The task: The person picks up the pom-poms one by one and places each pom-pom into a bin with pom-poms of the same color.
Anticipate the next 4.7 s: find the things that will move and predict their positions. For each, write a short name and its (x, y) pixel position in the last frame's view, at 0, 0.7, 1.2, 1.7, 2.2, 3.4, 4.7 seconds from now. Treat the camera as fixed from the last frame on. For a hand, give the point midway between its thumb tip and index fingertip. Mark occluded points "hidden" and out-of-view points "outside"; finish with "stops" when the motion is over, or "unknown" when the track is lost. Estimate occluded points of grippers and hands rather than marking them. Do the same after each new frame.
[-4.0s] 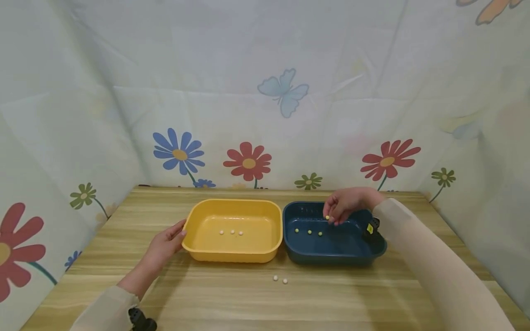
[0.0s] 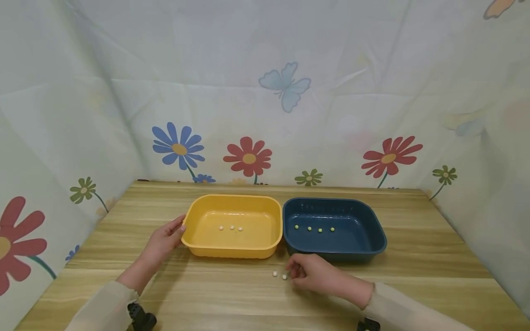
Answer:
small white pom-pom: (284, 277) (285, 277) (282, 278) (276, 261) (265, 234) (249, 217) (248, 228)
right hand: (284, 274) (280, 276) (277, 276) (271, 259) (262, 234) (245, 216) (243, 228)

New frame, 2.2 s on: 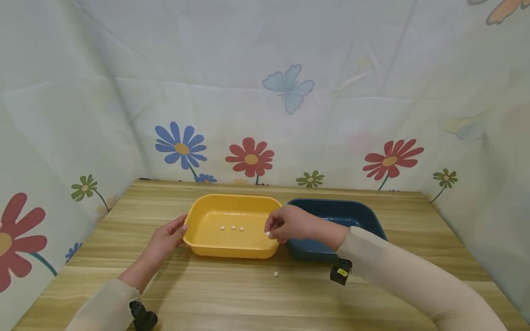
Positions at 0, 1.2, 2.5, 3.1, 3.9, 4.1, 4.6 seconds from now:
small white pom-pom: (267, 234) (251, 217) (249, 228) stops
right hand: (264, 234) (246, 216) (245, 228) (243, 218) (249, 211) (256, 215) (271, 223)

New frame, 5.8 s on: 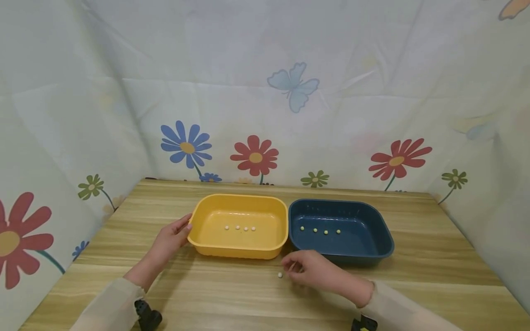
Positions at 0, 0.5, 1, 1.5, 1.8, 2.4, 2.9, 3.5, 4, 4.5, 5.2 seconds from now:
small white pom-pom: (280, 275) (280, 275) (281, 277) (279, 273) (276, 259) (262, 227) (245, 209) (231, 210) (231, 212) (232, 220) (232, 221)
right hand: (279, 269) (277, 274) (277, 276) (275, 272) (271, 258) (258, 228) (241, 211) (228, 210) (227, 213) (228, 220) (228, 219)

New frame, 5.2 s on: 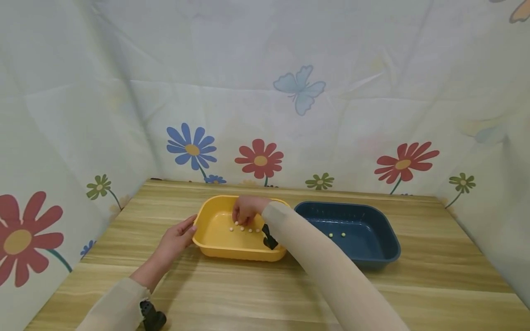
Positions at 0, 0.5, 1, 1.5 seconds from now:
right hand: (233, 221) (232, 201) (257, 198) (304, 217)

